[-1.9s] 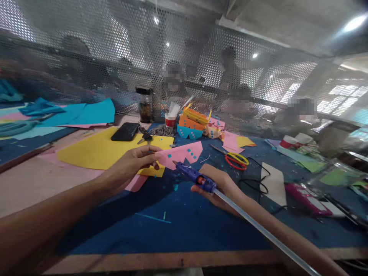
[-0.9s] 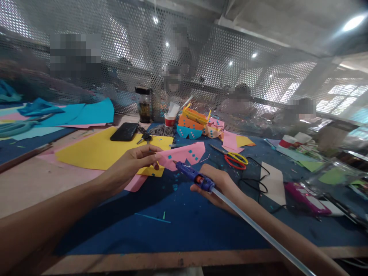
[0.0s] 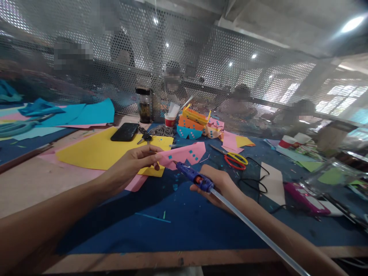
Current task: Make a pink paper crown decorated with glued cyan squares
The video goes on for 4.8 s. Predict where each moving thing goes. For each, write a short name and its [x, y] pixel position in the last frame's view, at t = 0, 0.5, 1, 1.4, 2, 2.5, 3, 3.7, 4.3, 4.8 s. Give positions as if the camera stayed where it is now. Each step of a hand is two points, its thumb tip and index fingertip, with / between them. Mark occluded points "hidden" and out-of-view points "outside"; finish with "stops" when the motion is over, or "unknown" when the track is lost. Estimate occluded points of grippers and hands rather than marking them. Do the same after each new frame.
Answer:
right hand: [193, 189]/[202, 186] [193, 189]/[202, 187] [193, 189]/[202, 187] [194, 188]/[202, 188] [193, 189]/[203, 188] [193, 189]/[203, 188] [193, 189]/[203, 187] [193, 189]/[203, 187] [198, 196]/[203, 192] [201, 194]/[207, 191]

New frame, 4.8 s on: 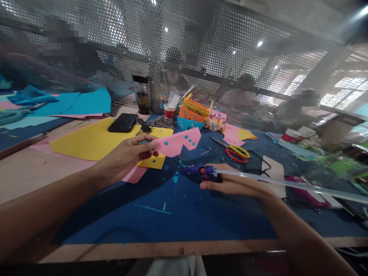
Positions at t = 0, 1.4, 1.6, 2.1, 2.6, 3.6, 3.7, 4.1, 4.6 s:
blue hot glue gun: [200, 172] [202, 171] [205, 170] [206, 163] [201, 168] stops
small cyan paper square: hidden [175, 174] [176, 172] [175, 163] [173, 152] [174, 154] [174, 153] [174, 153] [173, 150]
right hand: [201, 187]/[207, 183] [201, 188]/[207, 184] [204, 186]/[205, 183] [206, 182]/[206, 179] [196, 181]/[204, 178] stops

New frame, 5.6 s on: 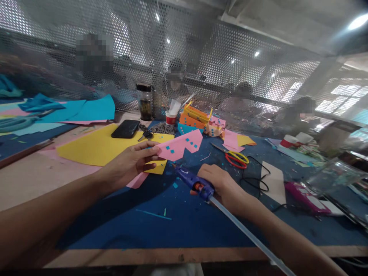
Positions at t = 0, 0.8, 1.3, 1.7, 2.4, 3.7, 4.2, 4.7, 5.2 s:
pink paper crown cutout: [180, 144] [176, 140] [177, 142] [181, 148] [185, 152] [186, 153] [184, 153] [184, 155] [181, 162]
blue hot glue gun: [195, 182] [205, 175] [201, 180] [204, 177] [199, 184] [197, 188] [199, 186] [199, 186] [201, 182]
small cyan paper square: [172, 151] [170, 147] [171, 150] [175, 155] [178, 160] [178, 161] [177, 160] [177, 162] hidden
left hand: [160, 150]/[160, 147] [158, 146]/[158, 144] [159, 147]/[159, 145] [164, 152]/[163, 150] [169, 157]/[166, 156] [167, 158]/[166, 156] [168, 157]/[166, 157] [170, 158]/[167, 158] [170, 159]/[167, 159]
right hand: [196, 194]/[199, 188] [201, 188]/[200, 188] [200, 190]/[199, 189] [197, 192]/[197, 188] [193, 195]/[196, 188] [201, 195]/[193, 188] [200, 194]/[194, 187] [199, 195]/[195, 188] [198, 192]/[198, 188]

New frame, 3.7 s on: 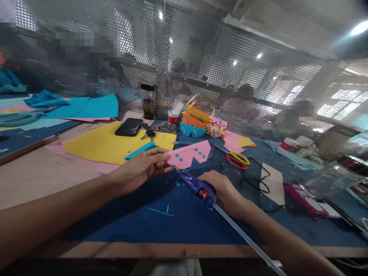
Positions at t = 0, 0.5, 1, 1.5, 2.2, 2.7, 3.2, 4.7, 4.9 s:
pink paper crown cutout: [189, 153] [188, 152] [187, 154] [185, 161] stops
blue hot glue gun: [198, 187] [200, 185] [201, 185] [203, 181] stops
left hand: [170, 157]/[169, 154] [171, 155]/[169, 155] [173, 157]/[170, 157] [173, 157]/[170, 158] [166, 156]/[167, 153] [166, 154]/[169, 152] [173, 160]/[174, 157] [180, 168]/[177, 166] [179, 168]/[176, 167]
right hand: [202, 193]/[195, 187] [201, 193]/[196, 186] [201, 194]/[197, 187] [200, 191]/[200, 186] [197, 193]/[201, 187] [200, 190]/[202, 187] [199, 190]/[202, 188] [199, 191]/[203, 190] [199, 192]/[203, 191]

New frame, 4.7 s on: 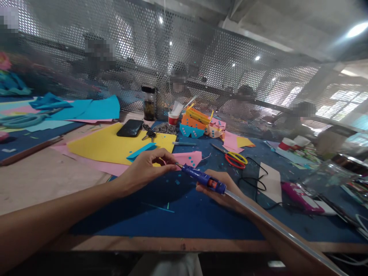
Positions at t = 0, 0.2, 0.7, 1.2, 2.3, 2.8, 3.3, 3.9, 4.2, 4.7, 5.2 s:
pink paper crown cutout: [185, 159] [185, 159] [185, 159] [185, 159] [185, 159] [185, 159] [185, 159] [184, 158] [185, 151] stops
blue hot glue gun: [205, 179] [204, 179] [205, 179] [205, 179] [209, 171] [208, 172] [208, 172] [205, 173] [204, 173] [202, 176] [202, 176]
left hand: [179, 167]/[177, 165] [179, 166]/[176, 166] [179, 167]/[176, 167] [179, 167]/[174, 168] [173, 177]/[176, 179] [177, 181]/[176, 182] [166, 156]/[167, 151] [169, 156]/[170, 158] [170, 153]/[168, 154] stops
right hand: [198, 189]/[202, 187] [198, 189]/[202, 189] [198, 188]/[203, 188] [197, 188]/[203, 188] [201, 182]/[205, 181] [202, 180]/[205, 180] [201, 180]/[204, 181] [199, 182]/[204, 183] [199, 183]/[204, 183] [197, 186]/[201, 185] [197, 186]/[203, 184]

